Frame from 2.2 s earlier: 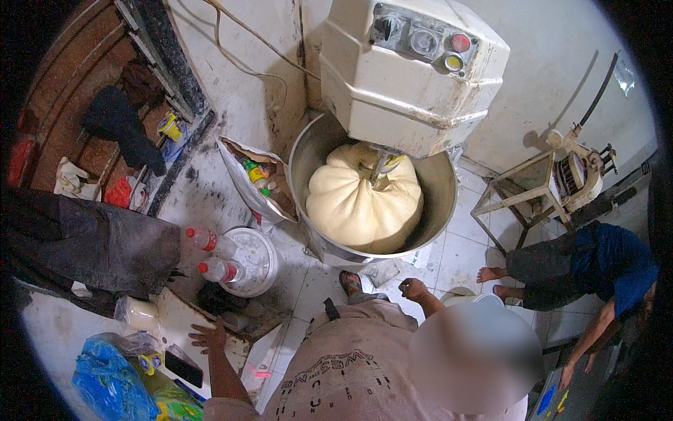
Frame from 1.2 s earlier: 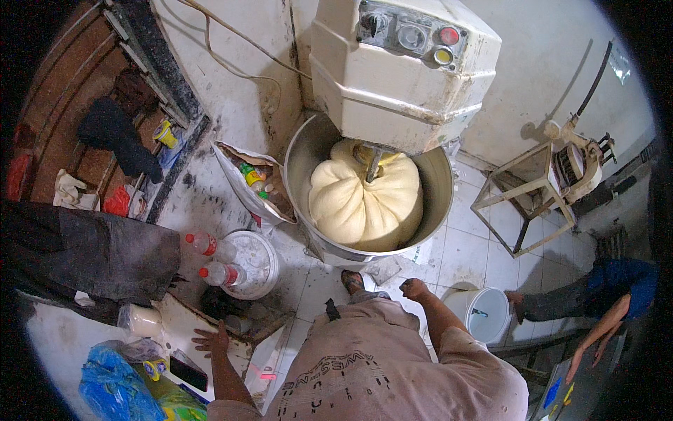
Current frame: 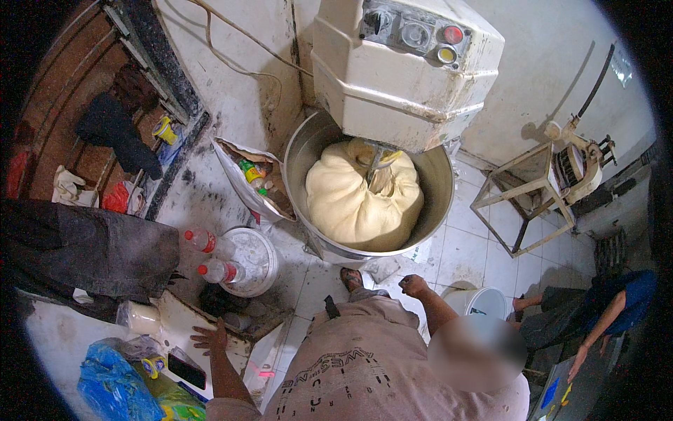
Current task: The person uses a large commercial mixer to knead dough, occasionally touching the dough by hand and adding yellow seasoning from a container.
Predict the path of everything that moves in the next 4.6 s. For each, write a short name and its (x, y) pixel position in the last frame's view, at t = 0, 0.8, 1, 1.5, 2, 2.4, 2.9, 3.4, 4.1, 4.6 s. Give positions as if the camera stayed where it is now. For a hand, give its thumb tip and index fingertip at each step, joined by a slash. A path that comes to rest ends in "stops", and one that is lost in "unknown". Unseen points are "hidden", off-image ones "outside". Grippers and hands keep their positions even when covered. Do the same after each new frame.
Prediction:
right hand: (400, 284)/(403, 286) (400, 285)/(404, 289) (400, 285)/(403, 289) (398, 285)/(401, 288) (401, 284)/(405, 288) (400, 286)/(402, 290) (400, 286)/(405, 290) (395, 284)/(399, 289) (399, 290)/(402, 292) (385, 268)/(385, 266)

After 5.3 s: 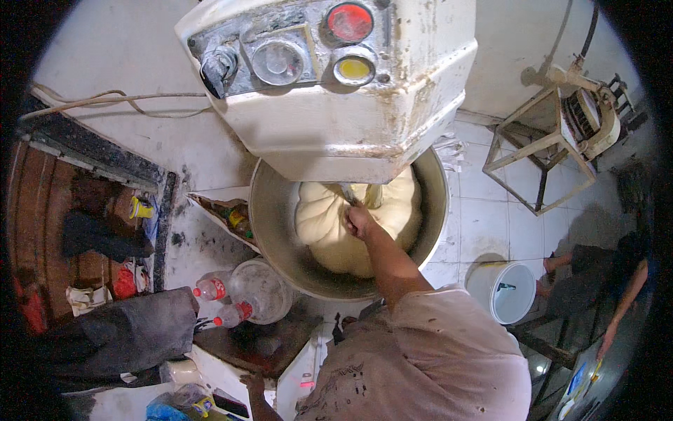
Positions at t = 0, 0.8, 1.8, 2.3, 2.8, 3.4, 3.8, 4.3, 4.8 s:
large pale dough mass: (355, 223) (344, 217) (347, 213) (364, 214) (342, 215) (377, 213) (358, 214) (353, 214) (361, 212)
left hand: (261, 377)/(254, 370) (255, 362)/(238, 375) (254, 368)/(237, 380) (257, 373)/(240, 382) unknown
right hand: (345, 215)/(343, 202) (344, 229)/(348, 214) (329, 251)/(321, 236) (359, 245)/(360, 237) (341, 260)/(339, 240) (396, 242)/(398, 239) (390, 252)/(390, 240) (316, 233)/(313, 216) (351, 253)/(355, 251)

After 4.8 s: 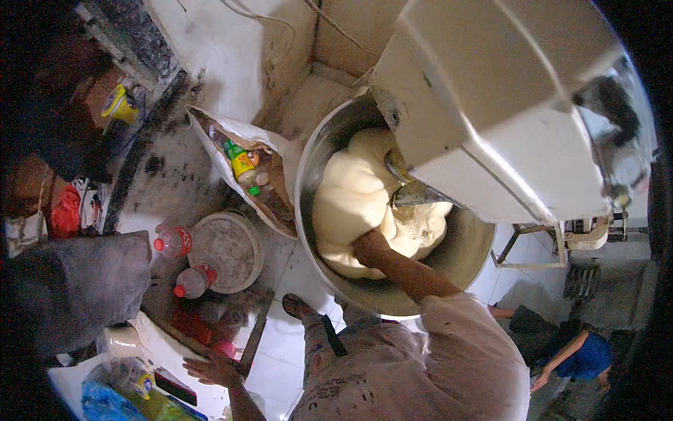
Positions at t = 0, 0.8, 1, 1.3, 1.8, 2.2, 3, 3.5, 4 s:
large pale dough mass: (375, 208) (371, 207) (357, 210) (376, 217) (379, 214) (382, 206) stops
left hand: (207, 350)/(185, 358) (209, 336)/(185, 349) (205, 340)/(184, 354) (203, 344)/(183, 356) (202, 345)/(183, 355) (199, 333)/(181, 346) (204, 331)/(181, 344) stops
right hand: (360, 252)/(362, 250) (389, 211)/(392, 207) (339, 222)/(363, 206) (341, 252)/(357, 224) (368, 267)/(370, 259) (346, 313)/(343, 302) (383, 324)/(383, 327) (380, 320)/(383, 320) (381, 310)/(384, 308)

